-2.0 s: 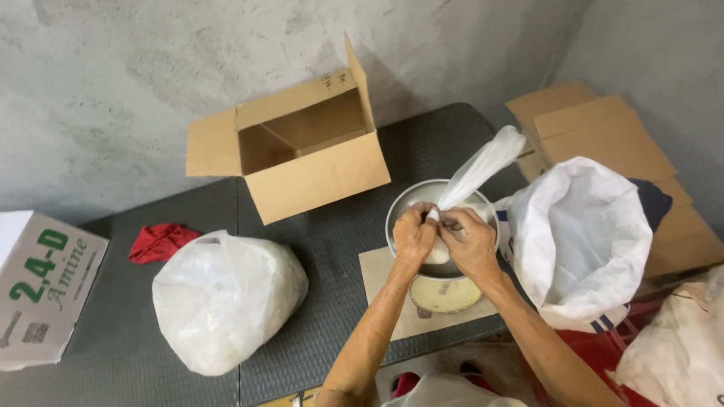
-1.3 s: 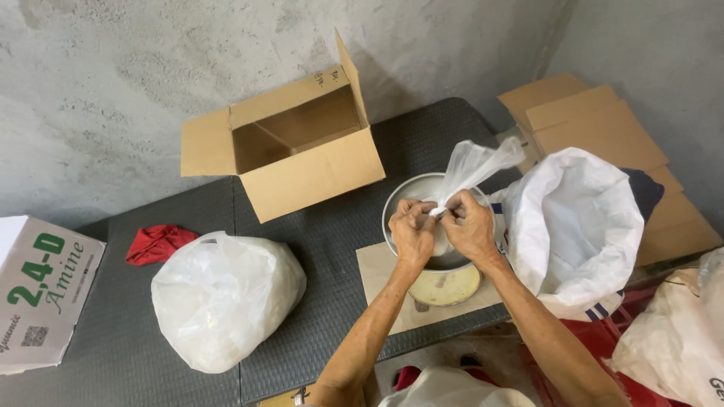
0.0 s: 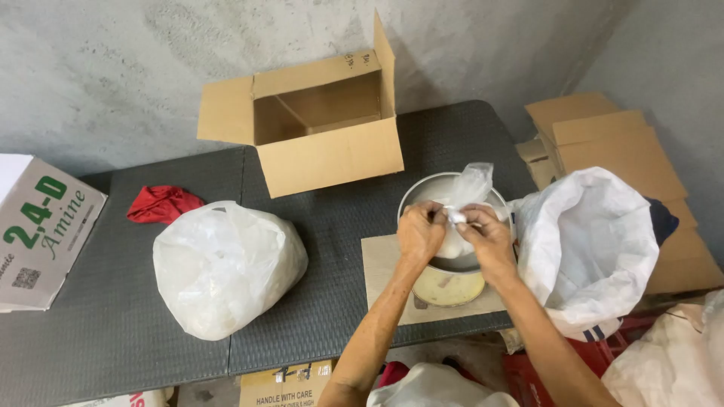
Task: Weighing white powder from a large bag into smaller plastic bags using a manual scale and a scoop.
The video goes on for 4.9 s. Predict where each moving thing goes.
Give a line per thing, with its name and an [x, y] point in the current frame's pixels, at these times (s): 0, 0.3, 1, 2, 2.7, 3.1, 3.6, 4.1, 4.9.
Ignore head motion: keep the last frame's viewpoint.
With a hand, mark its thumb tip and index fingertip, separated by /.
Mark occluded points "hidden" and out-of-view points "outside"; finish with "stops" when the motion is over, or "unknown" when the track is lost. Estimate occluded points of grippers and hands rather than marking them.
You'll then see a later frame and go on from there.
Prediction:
small knotted bag of white powder: [455, 234] [462, 230] [466, 226] [470, 224] [471, 211] [435, 191] [350, 244] [348, 227] [346, 207]
large white bag stuffed with plastic bags: [226, 269] [226, 269] [226, 269] [226, 269] [226, 269] [226, 269] [226, 269] [226, 269] [200, 253]
left hand: [444, 211]/[439, 210] [448, 218]/[441, 201] [468, 229]/[455, 199] [462, 220]/[457, 210] [461, 193]/[457, 186] [426, 164]/[421, 157] [339, 224]/[334, 218] [336, 218]/[335, 212] [234, 252]/[221, 240]
right hand: [460, 224]/[458, 217] [460, 216]/[462, 212] [467, 204]/[468, 204] [471, 205]/[471, 191] [462, 197]/[464, 185] [428, 167]/[430, 156] [344, 227]/[343, 218] [350, 217]/[348, 212] [275, 216]/[267, 211]

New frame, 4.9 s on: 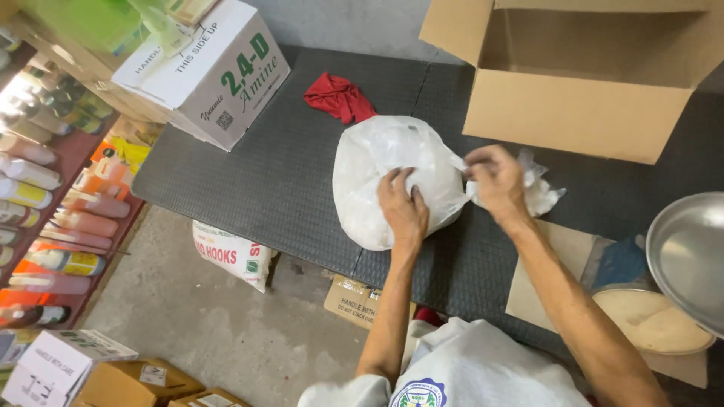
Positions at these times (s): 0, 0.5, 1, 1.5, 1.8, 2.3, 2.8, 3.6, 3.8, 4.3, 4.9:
left hand: [418, 191]/[413, 173] [367, 203]/[352, 189] [422, 222]/[431, 197] [417, 213]/[426, 200] [417, 211]/[421, 206] [402, 206]/[409, 165] [415, 203]/[426, 195] [398, 195]/[406, 170] [401, 201]/[410, 179] [394, 197]/[398, 167] [403, 209]/[407, 190]
right hand: [473, 170]/[467, 161] [451, 199]/[450, 170] [452, 202]/[450, 195] [410, 160]/[412, 145] [434, 125]/[432, 127] [436, 186]/[428, 192] [401, 164]/[397, 149] [429, 160]/[427, 149] [436, 153]/[433, 153] [438, 156]/[442, 143] [443, 128]/[446, 115]

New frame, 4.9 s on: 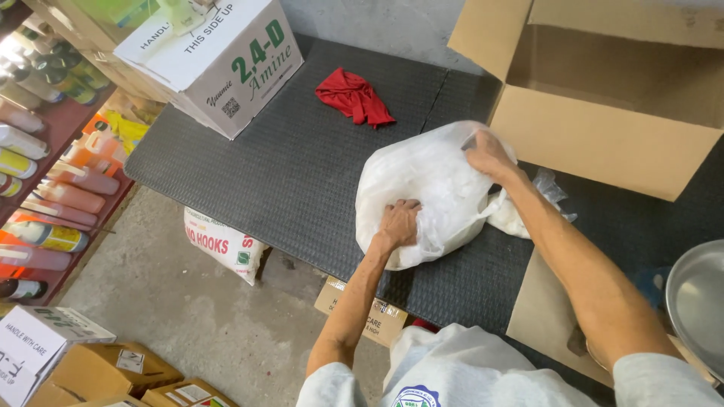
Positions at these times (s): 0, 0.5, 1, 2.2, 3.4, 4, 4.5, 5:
small knotted bag of white powder: [520, 213] [520, 213] [520, 213] [520, 213] [520, 213] [517, 220] [520, 242] [552, 319]
large white bag stuffed with plastic bags: [425, 194] [418, 193] [399, 182] [404, 184] stops
small clear plastic bag with handles: hidden [468, 166] [474, 212] [508, 242] [492, 282] [461, 259] [453, 257] [456, 275]
left hand: [413, 230]/[419, 210] [407, 209]/[413, 194] [438, 214]/[430, 158] [470, 229]/[470, 225] [450, 226]/[462, 234] [437, 259]/[430, 253] [421, 251]/[420, 251] [427, 243]/[424, 243]
right hand: [466, 152]/[469, 137] [468, 152]/[465, 153] [482, 190]/[484, 181] [560, 230]/[570, 216] [526, 295]/[523, 278] [524, 236]/[536, 197] [538, 230]/[545, 230] [580, 303]/[581, 302]

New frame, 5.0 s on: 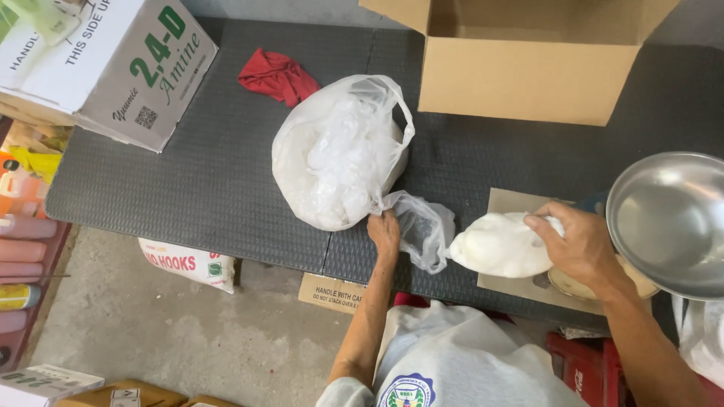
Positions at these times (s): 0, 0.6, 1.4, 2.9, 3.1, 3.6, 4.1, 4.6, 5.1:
small knotted bag of white powder: [506, 244] [450, 216] [446, 222] [436, 205] [448, 205] [457, 205] [470, 216] [459, 219] [448, 229]
small clear plastic bag with handles: [421, 230] [429, 227] [441, 223] [434, 203] [446, 202] [455, 200] [467, 209] [459, 212] [446, 221]
left hand: [387, 206]/[385, 207] [422, 214]/[431, 209] [412, 210]/[418, 211] [412, 199]/[411, 186] [423, 198]/[414, 187] [431, 174]/[433, 152] [453, 181]/[445, 153] [440, 256]/[409, 197] [445, 210]/[444, 199]
right hand: [528, 222]/[530, 222] [475, 189]/[470, 197] [463, 198]/[462, 203] [453, 185]/[450, 176] [471, 186]/[466, 175] [482, 170]/[479, 168] [492, 169]/[489, 158] [487, 246]/[497, 175] [438, 218]/[438, 208]

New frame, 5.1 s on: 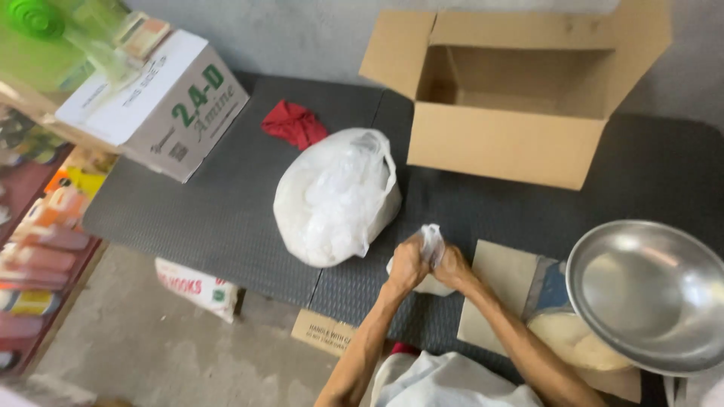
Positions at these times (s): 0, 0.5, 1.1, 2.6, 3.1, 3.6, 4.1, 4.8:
small knotted bag of white powder: [430, 271] [448, 214] [504, 77] [440, 122] [442, 98] stops
large white bag stuffed with plastic bags: [336, 197] [336, 197] [336, 197] [336, 197] [336, 197] [336, 197] [327, 189] [357, 195]
small clear plastic bag with handles: [429, 263] [455, 206] [522, 60] [442, 114] [441, 90] stops
open brown cardboard box: [511, 96] [511, 96] [498, 90] [510, 105] [503, 99] [513, 88] [487, 96] [487, 96]
left hand: [427, 253]/[428, 243] [446, 163]/[447, 147] [461, 131]/[455, 125] [422, 53]/[436, 5] [425, 74]/[411, 44] [436, 127]/[424, 97] [349, 214]/[332, 187] [328, 191]/[330, 195]
right hand: [425, 260]/[427, 250] [467, 192]/[467, 182] [535, 36]/[545, 20] [443, 90]/[443, 82] [447, 118]/[450, 90] [464, 145]/[472, 126] [405, 152]/[417, 130] [447, 175]/[448, 161]

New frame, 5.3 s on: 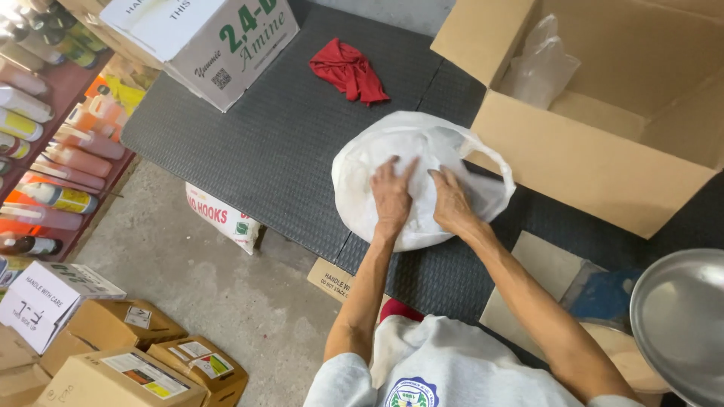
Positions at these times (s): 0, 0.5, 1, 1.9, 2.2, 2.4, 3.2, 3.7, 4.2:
large white bag stuffed with plastic bags: [413, 181] [414, 186] [400, 188] [403, 206] stops
small crumpled clear plastic bag: hidden hidden [476, 272] [494, 280] [519, 308] [518, 337] outside outside outside
left hand: [398, 183]/[414, 162] [404, 198]/[415, 180] [464, 222]/[456, 188] [465, 285]/[470, 275] [441, 289]/[442, 275] [504, 334]/[507, 319] outside outside outside
right hand: [443, 198]/[433, 173] [471, 179]/[467, 175] [498, 178]/[501, 176] [509, 294]/[510, 281] [539, 325]/[553, 317] [535, 352]/[552, 345] outside outside outside

